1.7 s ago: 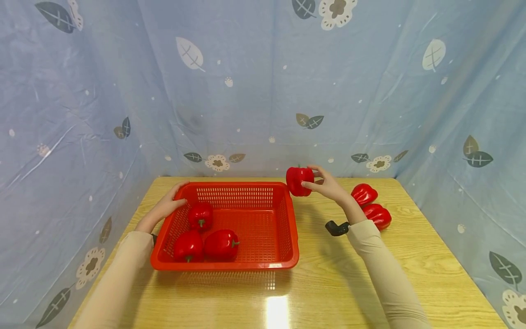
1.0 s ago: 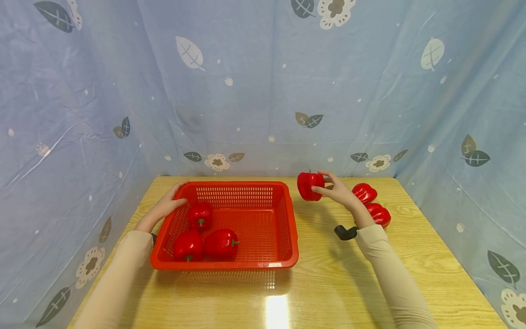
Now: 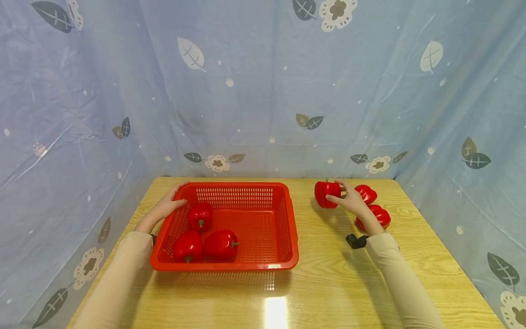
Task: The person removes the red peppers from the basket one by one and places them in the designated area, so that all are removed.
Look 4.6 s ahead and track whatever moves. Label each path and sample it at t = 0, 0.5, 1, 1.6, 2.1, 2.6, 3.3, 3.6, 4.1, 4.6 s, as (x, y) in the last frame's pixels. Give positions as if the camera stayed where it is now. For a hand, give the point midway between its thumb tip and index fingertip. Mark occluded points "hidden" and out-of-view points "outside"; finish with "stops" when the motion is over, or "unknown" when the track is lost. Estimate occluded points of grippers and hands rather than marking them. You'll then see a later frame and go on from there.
right hand: (334, 189) (337, 191) (340, 191) (342, 191) (341, 186) (331, 180) (305, 177) (295, 176) (275, 178) (254, 185)

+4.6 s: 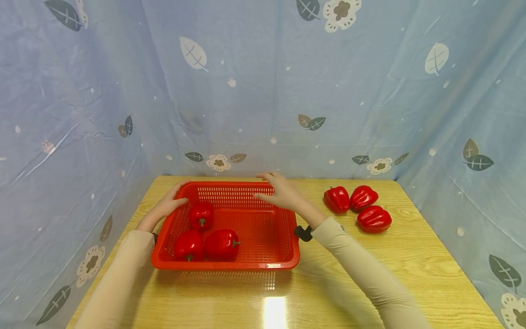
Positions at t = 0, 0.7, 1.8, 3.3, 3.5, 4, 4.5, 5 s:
red bell pepper: (222, 244) (222, 244) (222, 244) (221, 245) (221, 243) (224, 232) (234, 220) (243, 212)
right hand: (255, 187) (233, 204) (216, 235) (217, 247) (218, 246) (221, 233) (231, 221) (241, 211)

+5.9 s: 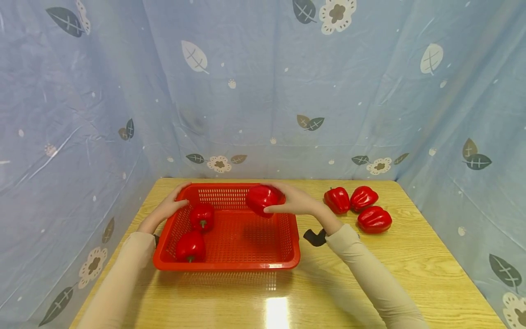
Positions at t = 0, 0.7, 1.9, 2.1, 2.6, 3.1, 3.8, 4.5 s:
red bell pepper: (263, 200) (285, 191) (322, 205) (328, 210) (337, 216) (343, 221) stops
right hand: (263, 198) (288, 191) (323, 202) (329, 205) (340, 212) (346, 217) (345, 217) (340, 206)

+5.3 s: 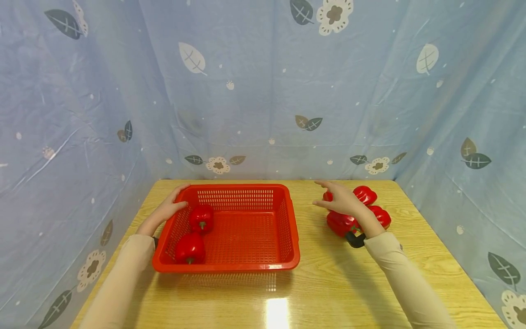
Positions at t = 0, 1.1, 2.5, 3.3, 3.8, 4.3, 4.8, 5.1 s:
right hand: (317, 193) (277, 189) (231, 203) (214, 208) (208, 209) (202, 213) (200, 219) (199, 219)

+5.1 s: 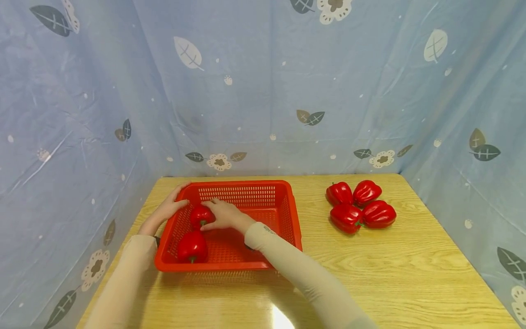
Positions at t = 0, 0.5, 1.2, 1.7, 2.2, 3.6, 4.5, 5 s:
red bell pepper: (202, 216) (202, 215) (203, 212) (203, 215) (205, 216) (206, 213) (217, 204) (223, 201)
right hand: (201, 217) (202, 215) (203, 211) (209, 208) (212, 209) (204, 213) (216, 204) (222, 201)

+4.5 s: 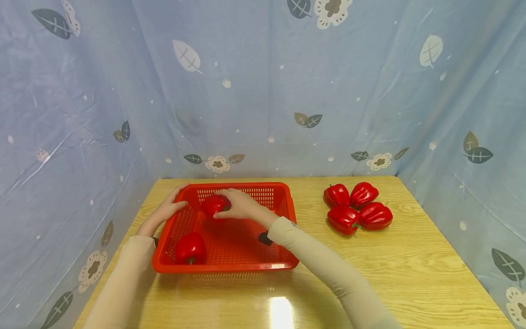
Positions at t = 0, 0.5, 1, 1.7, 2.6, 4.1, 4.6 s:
red bell pepper: (215, 206) (221, 203) (229, 198) (241, 191) (258, 183) (302, 175) (310, 184)
right hand: (215, 206) (220, 202) (227, 196) (242, 189) (259, 180) (306, 173) (312, 182)

